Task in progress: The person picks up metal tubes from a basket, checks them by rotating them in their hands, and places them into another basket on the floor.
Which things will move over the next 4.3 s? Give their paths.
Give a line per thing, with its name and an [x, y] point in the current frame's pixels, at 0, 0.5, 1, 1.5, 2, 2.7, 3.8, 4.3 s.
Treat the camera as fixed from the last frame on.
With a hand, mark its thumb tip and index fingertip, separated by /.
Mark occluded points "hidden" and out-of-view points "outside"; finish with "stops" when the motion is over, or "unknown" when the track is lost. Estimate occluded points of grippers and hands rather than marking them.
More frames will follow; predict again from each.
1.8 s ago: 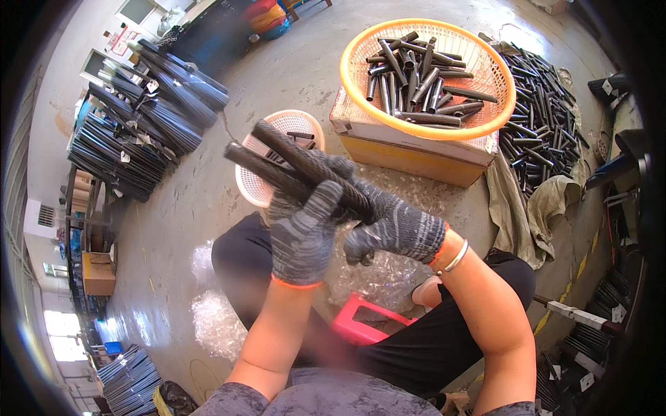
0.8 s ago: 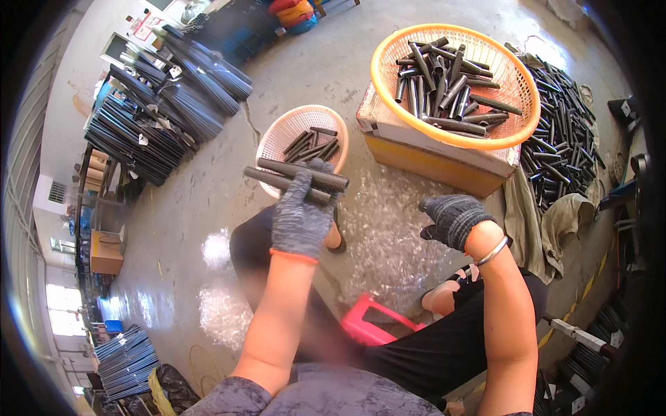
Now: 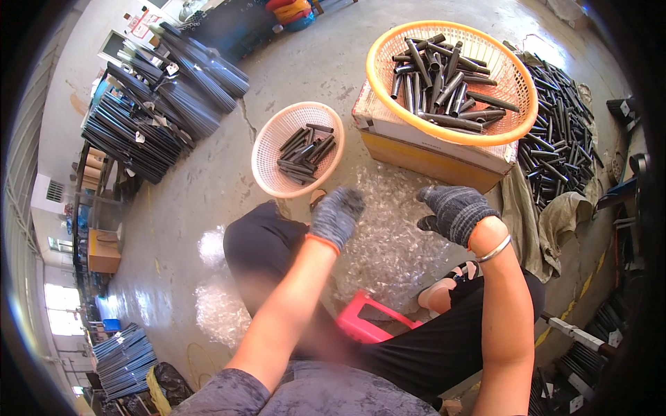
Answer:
pair of dark tubes: hidden hidden hidden hidden hidden hidden [381, 148] [379, 168]
left hand: [343, 190]/[349, 187] [377, 205]/[368, 169] [360, 209]/[364, 204] [362, 257]/[354, 207] [363, 210]/[365, 176] [446, 116]/[455, 111] [380, 167]/[382, 152] [394, 174]/[403, 163]
right hand: [428, 223]/[429, 199] [443, 157]/[394, 159] [432, 160]/[423, 158] [521, 112]/[512, 106] [528, 116]/[522, 114] [541, 115]/[535, 112] [422, 151]/[432, 94] [397, 159]/[407, 119]

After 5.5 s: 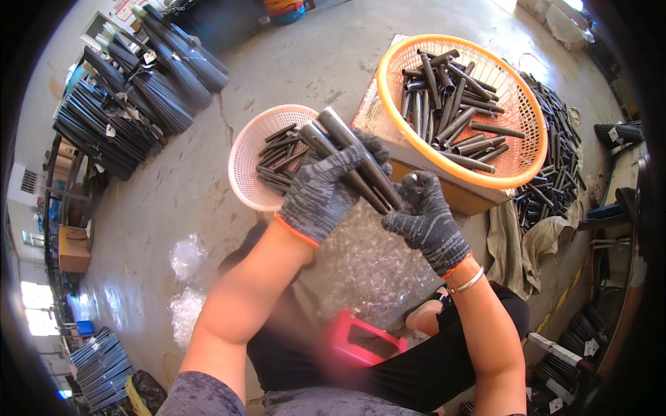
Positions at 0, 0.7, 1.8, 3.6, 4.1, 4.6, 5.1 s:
pair of dark tubes: [352, 161] [259, 130] [252, 129] [252, 129] [279, 129] [257, 119] [264, 125]
clear plastic film strips: hidden [393, 178] [379, 178] [350, 196] [328, 185] [320, 188] [313, 191]
left hand: [357, 152]/[365, 133] [245, 113]/[249, 106] [237, 109]/[241, 104] [261, 118]/[259, 102] [291, 118]/[294, 109] [251, 106]/[256, 101] [277, 112]/[279, 105]
right hand: [386, 214]/[405, 185] [445, 202]/[446, 202] [429, 228]/[425, 218] [359, 244]/[360, 247] [331, 199]/[345, 169] [408, 304]/[409, 291] [327, 195]/[322, 214]

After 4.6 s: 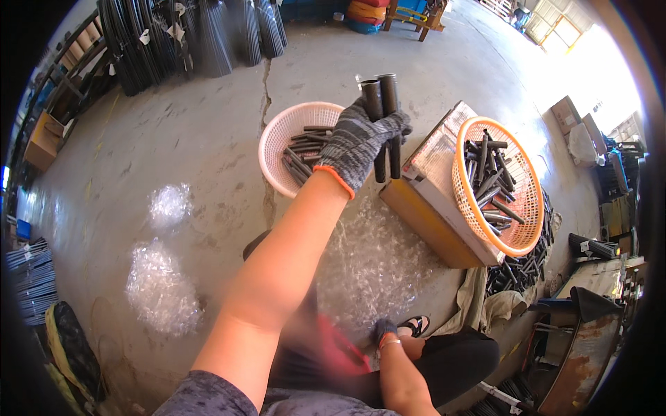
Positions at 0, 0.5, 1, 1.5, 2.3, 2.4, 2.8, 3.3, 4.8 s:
pair of dark tubes: [384, 125] [386, 133] [382, 137] [373, 130] [389, 143] [380, 130] [392, 144] [366, 125] [390, 155]
clear plastic film strips: [376, 200] [369, 200] hidden hidden [370, 225] [372, 221] [381, 201] hidden [374, 215]
left hand: [392, 114]/[388, 110] [410, 133]/[404, 125] [402, 133]/[397, 126] [398, 125]/[393, 121] [406, 136]/[400, 131] [408, 128]/[402, 122] [413, 140]/[407, 135] [385, 109]/[382, 108] [408, 135]/[405, 134]
right hand: [366, 322]/[367, 311] [383, 208]/[368, 222] [372, 261]/[389, 247] [360, 291]/[359, 292] [367, 261]/[365, 266] [360, 305]/[361, 303] [384, 221]/[395, 198] [352, 299]/[353, 300] [378, 230]/[372, 236]

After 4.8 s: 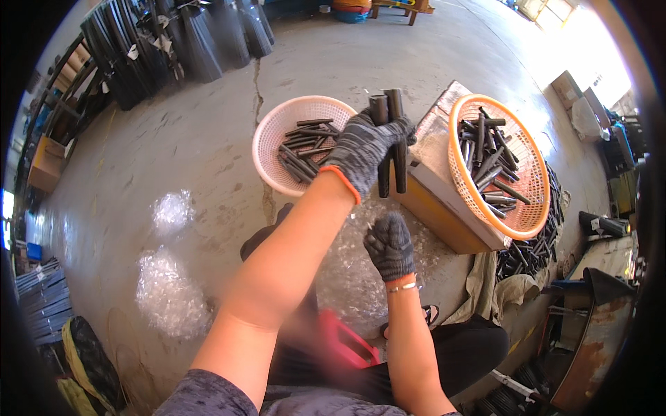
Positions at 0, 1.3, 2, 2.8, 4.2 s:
pair of dark tubes: [390, 142] [379, 131] [373, 133] [372, 129] [397, 156]
left hand: [407, 120]/[405, 118] [399, 112]/[396, 114] [395, 112]/[390, 109] [394, 120]/[389, 117] [421, 134]/[419, 132]
right hand: [388, 223]/[382, 229] [379, 273]/[388, 266] [382, 291]/[383, 294] [366, 283]/[370, 284] [389, 222]/[386, 219]

